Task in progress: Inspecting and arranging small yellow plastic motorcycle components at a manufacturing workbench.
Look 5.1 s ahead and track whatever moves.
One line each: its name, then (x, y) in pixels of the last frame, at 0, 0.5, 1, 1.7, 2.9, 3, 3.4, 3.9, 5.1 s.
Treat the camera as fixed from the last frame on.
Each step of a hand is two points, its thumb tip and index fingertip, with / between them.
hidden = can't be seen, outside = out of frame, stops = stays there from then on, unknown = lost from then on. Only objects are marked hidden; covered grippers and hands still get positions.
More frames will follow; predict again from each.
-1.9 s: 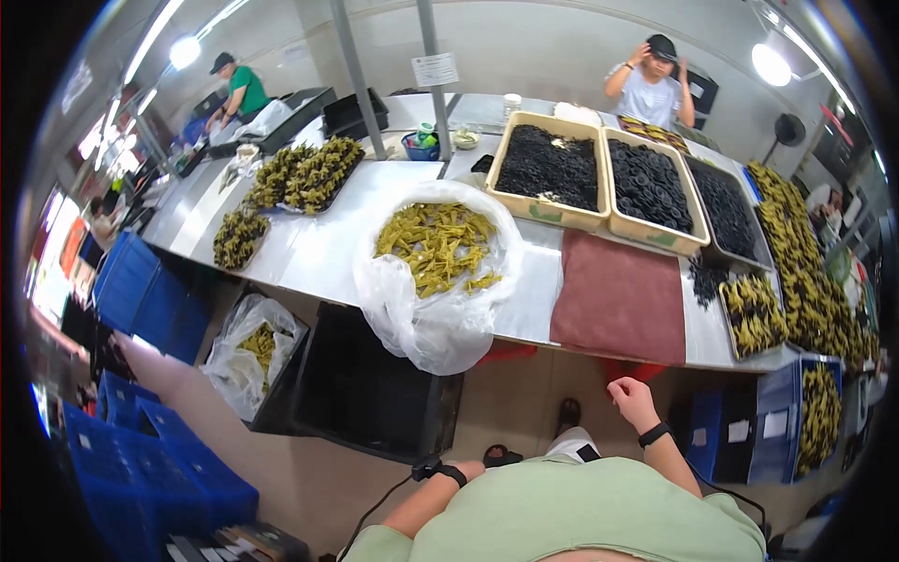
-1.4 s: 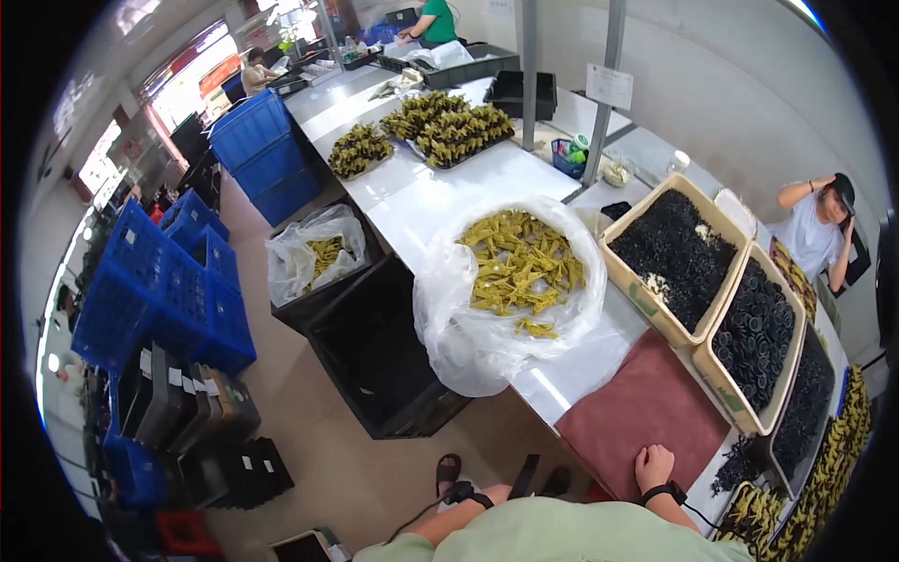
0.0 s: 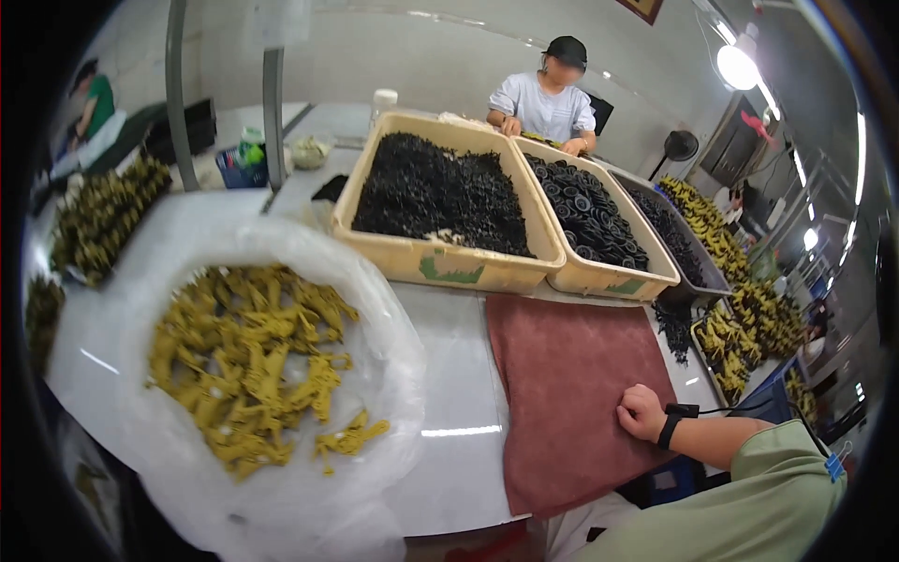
left hand: (486, 507)/(481, 498) (382, 464)/(377, 451) (408, 527)/(398, 526) (491, 425)/(464, 430) (511, 420)/(484, 366) (507, 418)/(480, 363) (488, 420)/(465, 361) (467, 423)/(456, 381) (483, 400)/(510, 362)
right hand: (617, 412)/(627, 414) (604, 419)/(613, 420) (662, 408)/(659, 403) (675, 404)/(672, 398) (674, 403)/(677, 403) (674, 403)/(677, 404) (669, 409)/(671, 404) (668, 410)/(662, 400) (553, 363)/(541, 379)

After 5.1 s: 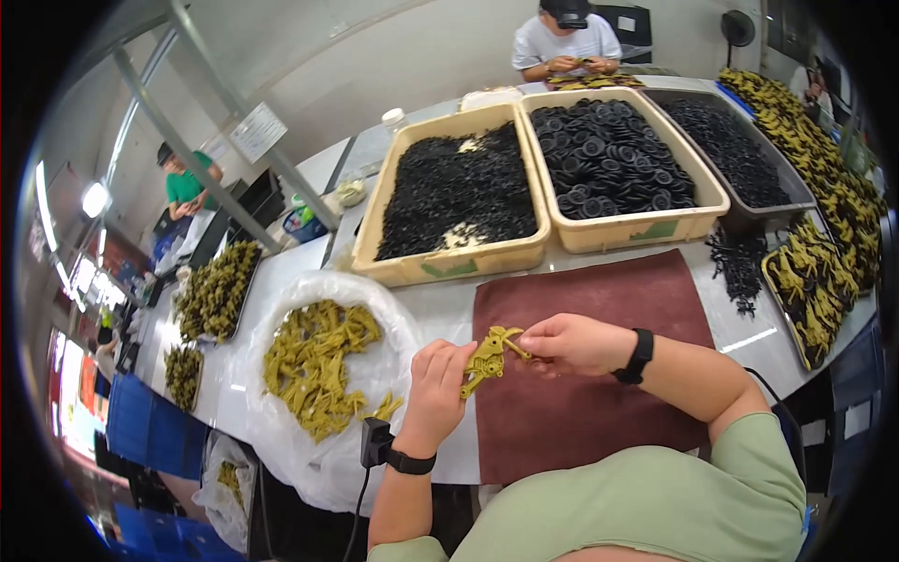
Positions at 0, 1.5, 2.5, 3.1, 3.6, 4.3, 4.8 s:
yellow plastic motorcycle frame: (490, 355) (498, 307) (505, 310) stops
yellow plastic motorcycle part: hidden (452, 315) (443, 328) (443, 328) (454, 312) (434, 305) (422, 301)
yellow plastic motorcycle part: (384, 409) (384, 409) (397, 372) (459, 353) (452, 373) (441, 403) (441, 403)
left hand: (462, 377)/(471, 346) (454, 327)/(434, 310) (390, 373)/(383, 349) (455, 356)/(441, 337) (450, 310)/(441, 307) (437, 285)/(436, 289) (456, 305)/(453, 297)
right hand: (523, 341)/(517, 357) (510, 314)/(514, 318) (500, 347)/(499, 336) (517, 358)/(508, 329) (513, 382)/(506, 376) (544, 384)/(536, 375) (556, 401)/(547, 393)

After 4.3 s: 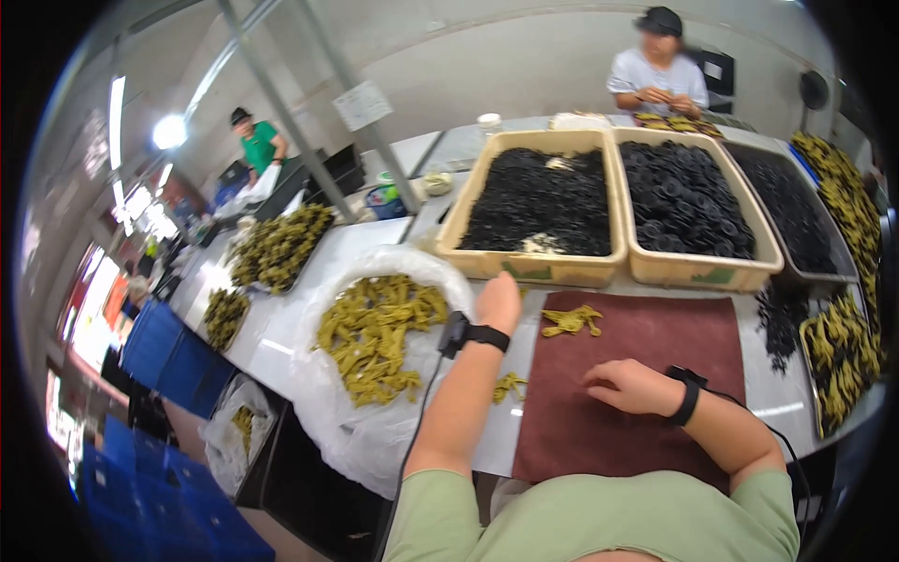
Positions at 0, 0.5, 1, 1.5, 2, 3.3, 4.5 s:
left hand: (510, 284)/(507, 288) (523, 306)/(521, 299) (540, 375)/(534, 356) (528, 372)/(526, 362) (554, 378)/(554, 371) (634, 424)/(641, 415) (650, 491)/(642, 486)
right hand: (592, 393)/(586, 384) (600, 412)/(592, 403) (619, 406)/(628, 402) (618, 407)/(629, 404) (619, 408)/(628, 404) (600, 400)/(593, 394) (551, 404)/(512, 408)

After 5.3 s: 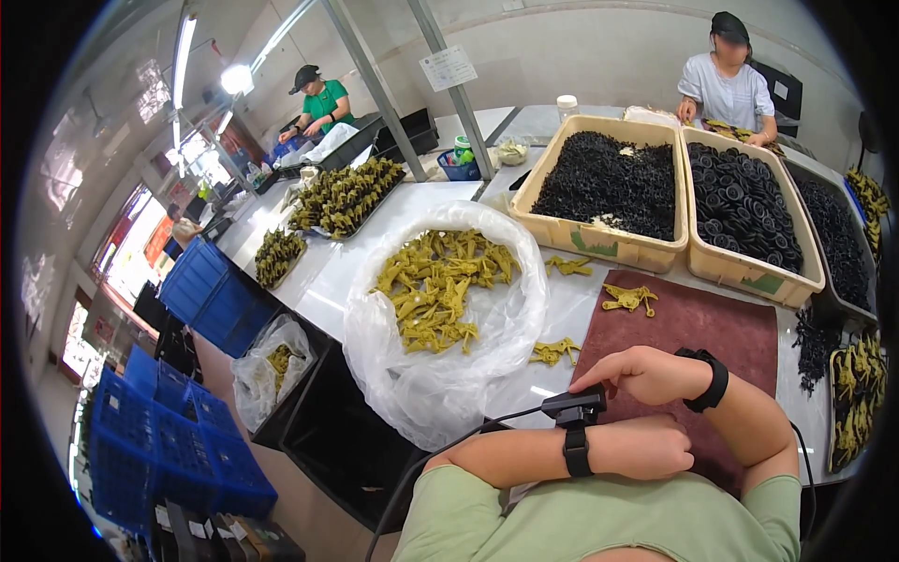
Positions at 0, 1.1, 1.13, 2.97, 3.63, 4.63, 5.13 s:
left hand: (670, 470)/(667, 462) (673, 466)/(665, 457) (673, 466)/(664, 458) (615, 218)/(623, 208) (596, 214)/(614, 216) (699, 484)/(725, 472) (711, 455)/(732, 444)
right hand: (624, 384)/(574, 391) (575, 399)/(565, 392) (575, 403)/(565, 396) (596, 360)/(582, 367) (584, 388)/(573, 325) (602, 380)/(575, 396) (584, 406)/(562, 419)

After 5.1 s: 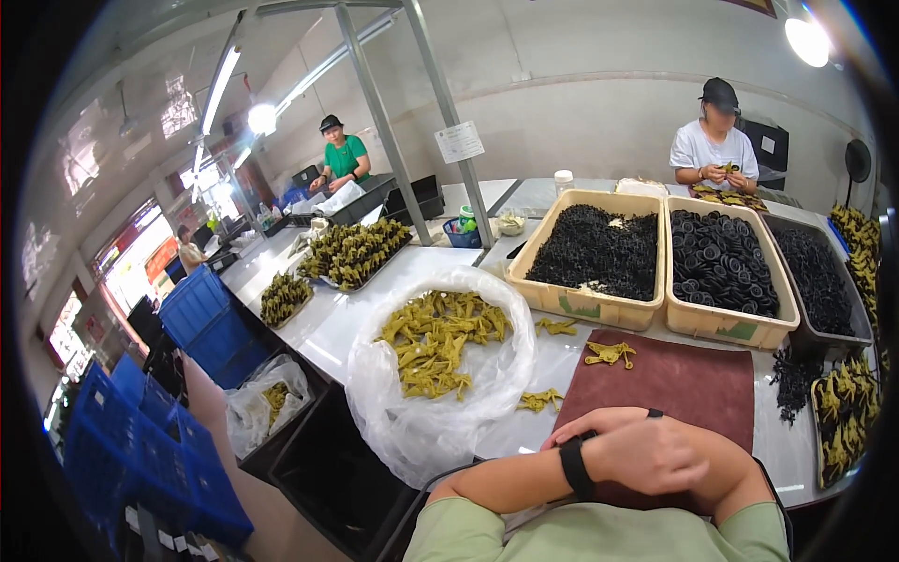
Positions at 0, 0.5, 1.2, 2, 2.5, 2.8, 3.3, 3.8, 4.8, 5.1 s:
left hand: (680, 475)/(699, 462) (674, 500)/(689, 490) (617, 356)/(638, 343) (667, 405)/(679, 393) (672, 415)/(679, 405) (660, 511)/(658, 502) (653, 494)/(651, 488) (651, 465)/(646, 463) (622, 365)/(628, 364) (591, 340)/(593, 331)
right hand: (560, 444)/(540, 457) (569, 436)/(550, 439) (569, 447)/(559, 439) (570, 443)/(561, 430) (606, 346)/(580, 362) (568, 437)/(550, 437) (567, 462)/(555, 443) (584, 465)/(560, 445) (585, 487)/(566, 479) (590, 449)/(595, 424)

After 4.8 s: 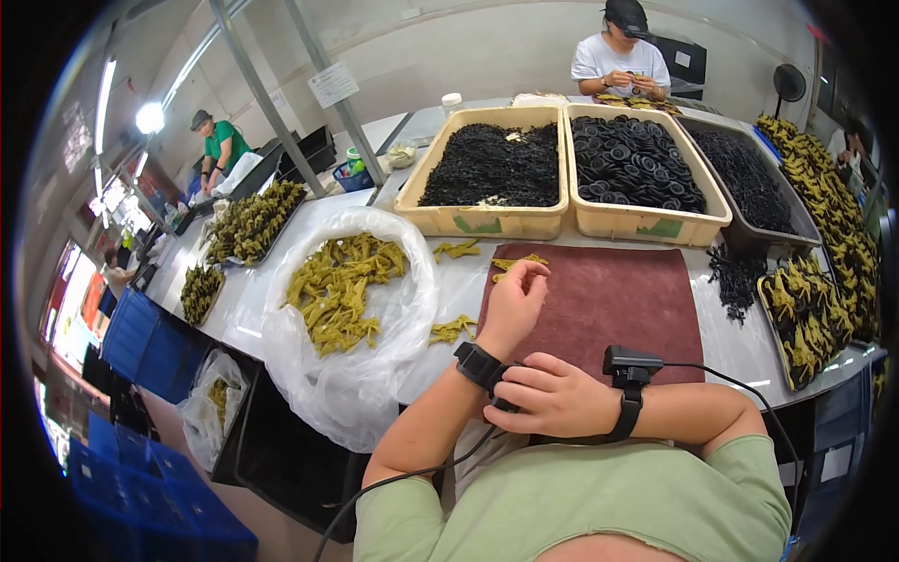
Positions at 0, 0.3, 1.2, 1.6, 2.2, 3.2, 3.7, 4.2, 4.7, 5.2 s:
left hand: (539, 275)/(545, 274) (497, 253)/(498, 242) (525, 258)/(531, 241) (537, 261)/(547, 248) (512, 239)/(522, 235) (508, 242)/(515, 234) (494, 222)/(502, 218) (558, 270)/(568, 258) (514, 273)/(528, 266) (641, 361)/(645, 319)
right hand: (521, 416)/(497, 412) (520, 373)/(521, 344) (498, 361)/(493, 358) (493, 366)/(492, 357) (490, 362)/(492, 347) (516, 338)/(516, 326) (502, 354)/(504, 344) (504, 352)/(498, 334) (571, 361)/(560, 351) (686, 219)/(678, 203)

